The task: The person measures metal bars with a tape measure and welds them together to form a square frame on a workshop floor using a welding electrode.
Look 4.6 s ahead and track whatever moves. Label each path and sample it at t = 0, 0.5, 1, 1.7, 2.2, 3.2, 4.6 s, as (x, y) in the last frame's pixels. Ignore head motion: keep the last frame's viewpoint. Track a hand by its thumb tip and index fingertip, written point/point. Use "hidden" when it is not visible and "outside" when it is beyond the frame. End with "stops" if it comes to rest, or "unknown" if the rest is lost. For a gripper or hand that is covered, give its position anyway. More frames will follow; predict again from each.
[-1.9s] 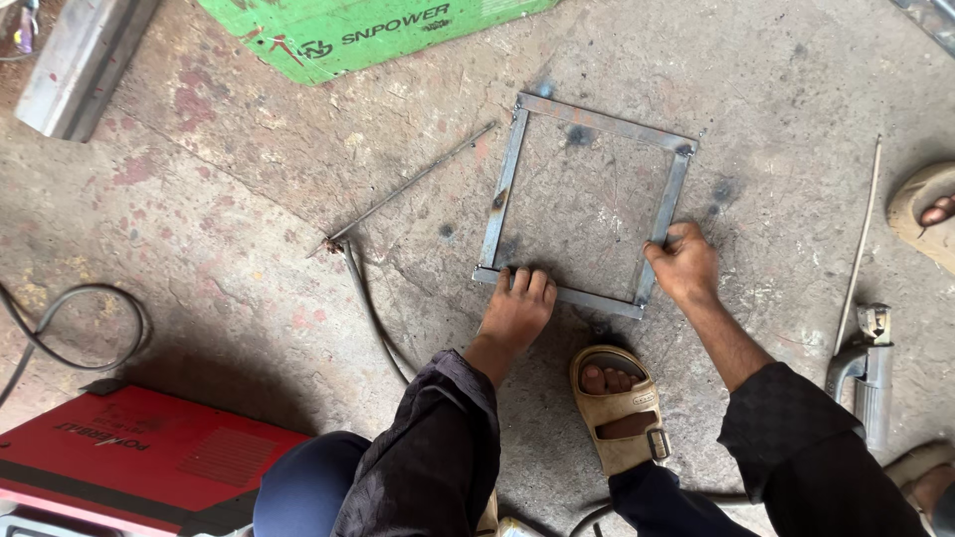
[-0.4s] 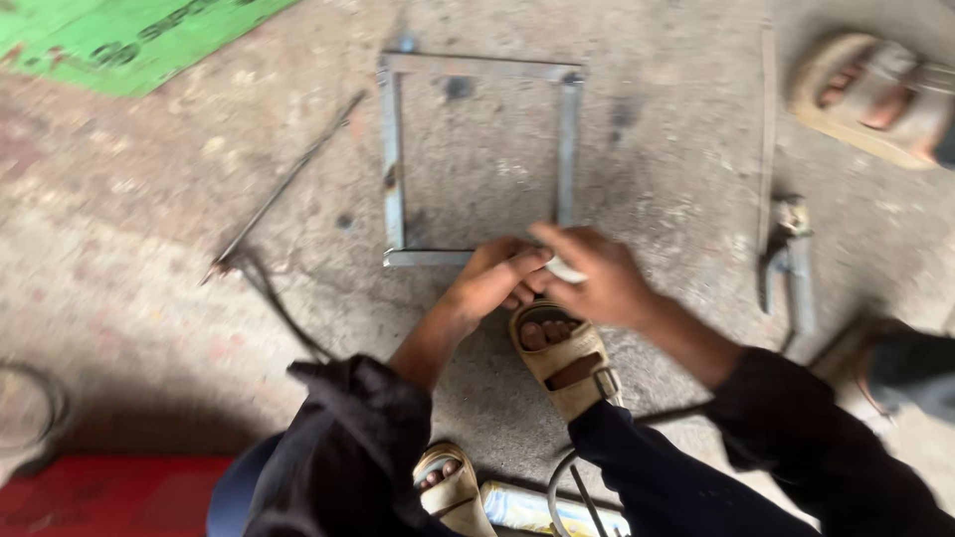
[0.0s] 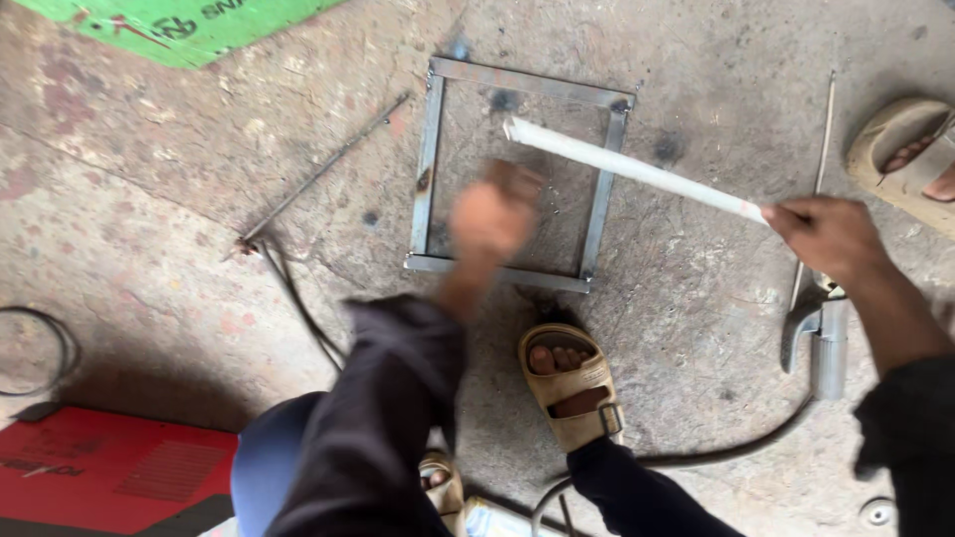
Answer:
tape measure: (776, 218) (694, 150) (679, 152) (678, 149) (669, 152) (690, 132) (702, 114)
flat metal bar: (603, 194) (616, 171) (602, 188) (602, 194) (597, 190) (609, 184) (622, 175)
left hand: (534, 187)/(534, 177) (626, 185)/(602, 172) (611, 192)/(590, 184) (612, 197)/(594, 192) (609, 192)/(588, 188) (620, 215)/(590, 200) (569, 265)/(559, 243)
right hand: (765, 218)/(772, 218) (687, 149)/(700, 153) (673, 149)/(684, 152) (672, 145)/(683, 147) (664, 150)/(674, 151) (690, 134)/(703, 134) (698, 117)/(707, 115)

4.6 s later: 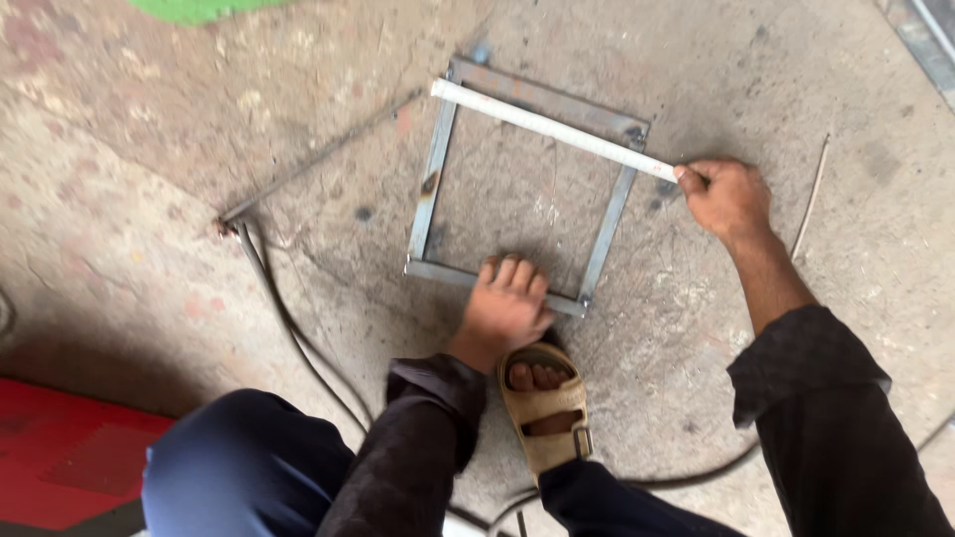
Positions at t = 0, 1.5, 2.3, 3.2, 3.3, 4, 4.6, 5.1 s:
tape measure: (686, 176) (693, 187) (692, 196) (662, 334) (635, 337) hidden hidden (652, 368)
flat metal bar: (492, 286) (467, 290) (467, 290) (541, 326) (535, 340) (507, 341) (502, 329) (490, 310)
flat metal bar: (610, 221) (614, 231) (608, 242) (608, 242) (608, 242) (684, 323) (738, 340) (738, 340)
left hand: (549, 301)/(542, 277) (636, 211)/(617, 198) (589, 242)/(579, 224) (522, 331)/(519, 318) (525, 348)/(519, 347) (469, 357)/(474, 335) (475, 343)/(472, 342) (468, 310)/(472, 297)
right hand: (683, 178)/(690, 178) (689, 186)/(696, 189) (687, 193)/(692, 195) (646, 327)/(653, 325) (623, 323)/(629, 310) (602, 298)/(596, 291) (652, 282)/(657, 268) (645, 362)/(649, 352)

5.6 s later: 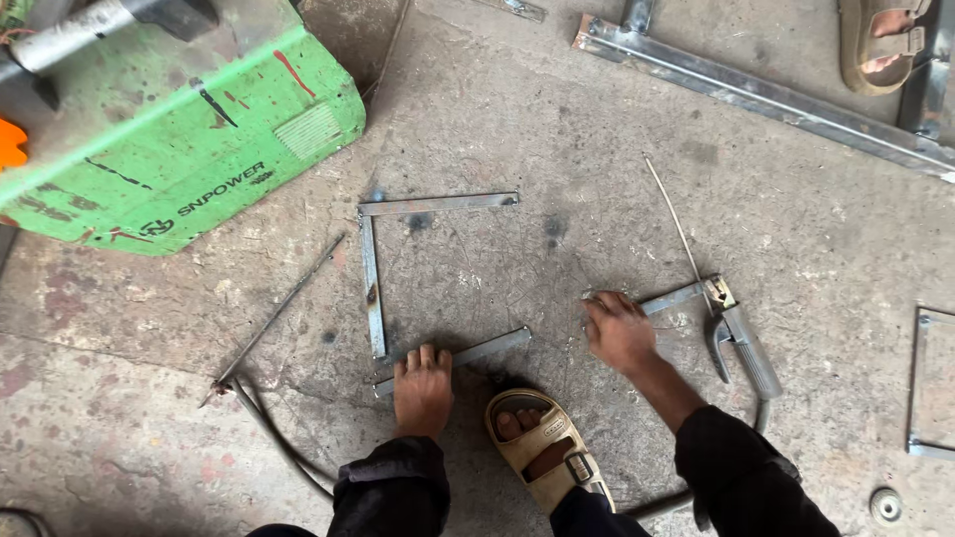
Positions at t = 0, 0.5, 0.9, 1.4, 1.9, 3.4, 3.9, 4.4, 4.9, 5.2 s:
flat metal bar: (454, 359) (477, 370) (477, 370) (477, 370) (446, 362) (428, 347) (429, 343) (450, 350) stops
flat metal bar with burn mark: (372, 283) (386, 298) (376, 285) (355, 282) stops
flat metal bar: (439, 203) (439, 203) (426, 225) stops
left hand: (439, 369)/(440, 352) (411, 339)/(382, 337) (388, 340)/(375, 336) (408, 331)/(391, 327) (464, 375)/(457, 342) (477, 376)/(463, 343) (470, 371)/(457, 338) (438, 363)/(430, 342) stops
right hand: (591, 318)/(589, 299) (561, 278)/(555, 258) (475, 237)/(465, 206) (486, 290)/(481, 275) (500, 356)/(493, 343) (488, 363)/(491, 351) (486, 354)/(485, 338) (477, 367)/(479, 344) stops

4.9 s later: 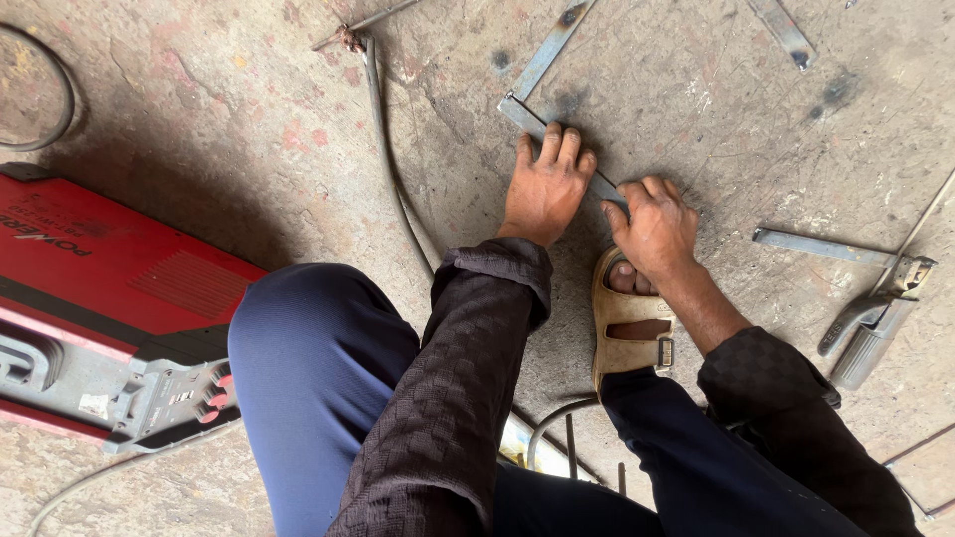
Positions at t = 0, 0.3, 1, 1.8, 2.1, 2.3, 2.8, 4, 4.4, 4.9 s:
tape measure: hidden hidden (787, 363) (787, 363) (787, 363) (789, 363) (668, 196) (503, 166) (483, 177) (479, 169)
flat metal bar: (591, 178) (586, 173) (572, 172) (565, 145) (557, 143) (553, 152) (597, 143) (597, 143) (586, 142) (577, 139)
metal grounding rod with cable: (380, 16) (380, 16) outside outside stops
left hand: (574, 178)/(582, 150) (573, 177)/(581, 152) outside (611, 194)/(633, 173) (621, 188)/(641, 169) (636, 184)/(652, 152) (631, 194)/(596, 171) (495, 170)/(483, 165) (479, 180)/(464, 176) (466, 176)/(463, 173)
right hand: (606, 206)/(624, 190) (605, 206)/(623, 191) (762, 283)/(801, 273) (820, 309)/(924, 319) (715, 376)/(764, 362) (724, 360)/(753, 345) (645, 204)/(640, 162) (640, 160)/(655, 139) (628, 171)/(646, 146) (628, 178)/(646, 153)

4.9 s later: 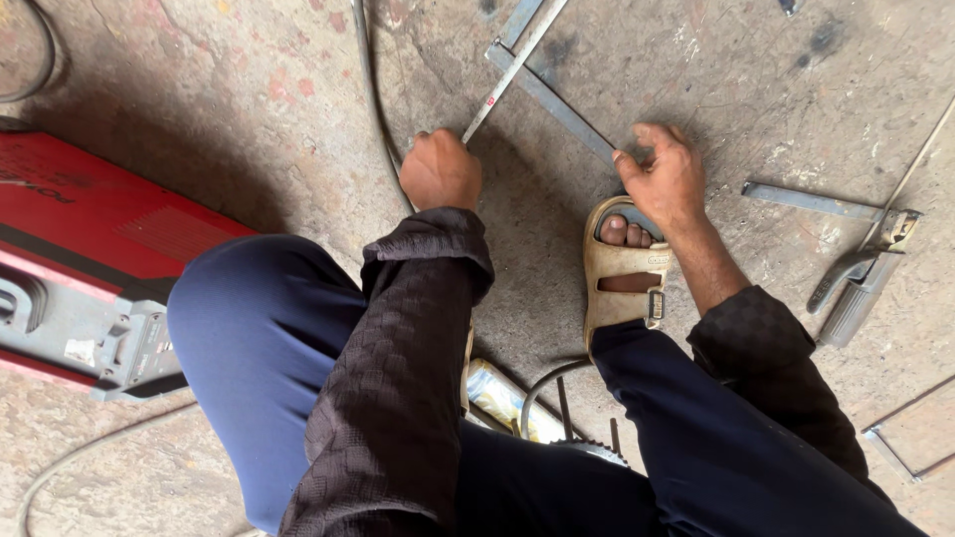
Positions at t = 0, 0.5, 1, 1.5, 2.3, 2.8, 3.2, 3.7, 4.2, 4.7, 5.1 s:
tape measure: (463, 143) (461, 140) (462, 138) (462, 139) (560, 174) (598, 212) (562, 201) (516, 205) (468, 208) (498, 214) (498, 214)
flat metal bar: (561, 110) (559, 106) (559, 105) (560, 104) (596, 111) stops
welding electrode holder: (864, 277) (864, 277) (864, 277) (864, 277) (864, 277) (888, 296) (890, 296) (913, 321) (858, 335) (901, 306) (914, 303)
welding electrode rod: (915, 164) (915, 164) (915, 164) (915, 164) (915, 164) (915, 164) (915, 164) (915, 164) (915, 164) (915, 164) (927, 148)
left hand: (452, 154)/(449, 152) (458, 154)/(451, 152) (456, 155)/(452, 149) (456, 154)/(452, 147) (536, 173)/(528, 164) (577, 196)/(566, 199) (544, 198)/(527, 198) (500, 207)/(490, 213) (535, 196)/(529, 182) (592, 182)/(587, 163) (596, 186)/(597, 173)
right hand: (617, 155)/(636, 128) (610, 161)/(631, 132) (587, 159)/(617, 141) (588, 157)/(615, 144) (764, 194)/(804, 183) (814, 294)/(908, 303) (817, 313)/(895, 315) (854, 328)/(885, 334) (798, 335)/(836, 360) (847, 306)/(856, 327) (860, 239)/(888, 244)

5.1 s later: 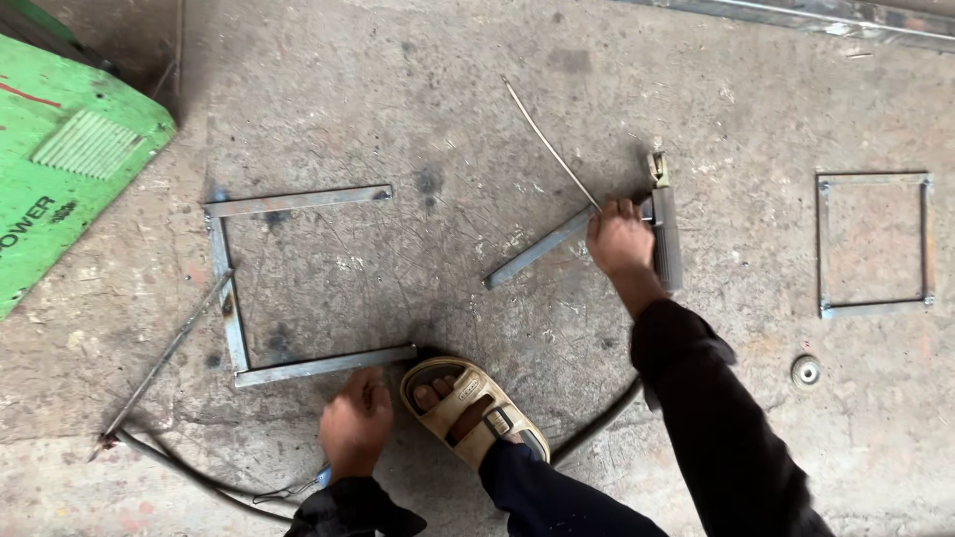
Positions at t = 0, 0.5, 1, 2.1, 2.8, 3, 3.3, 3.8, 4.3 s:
welding electrode holder: (662, 221) (662, 221) (654, 227) (746, 274) (571, 275) (544, 272) (545, 275) (571, 264) (556, 261)
welding electrode rod: (555, 154) (583, 177) (432, 271) (426, 271) (442, 287) (440, 287) (442, 290) (441, 289) (440, 280)
left hand: (379, 385)/(378, 372) (408, 346)/(406, 331) (393, 339)/(378, 322) (425, 283)/(422, 279) (440, 286)/(429, 292) (442, 290)/(429, 296) (444, 290)/(433, 293) (441, 287)/(433, 291) (438, 279)/(426, 285)
right hand: (598, 217)/(619, 200) (556, 277)/(553, 271) (602, 248)/(629, 232) (718, 260)/(720, 273) (571, 320)/(590, 294) (551, 312)/(571, 289) (551, 303)/(573, 277) (557, 289)/(574, 273) (544, 305)/(565, 281)

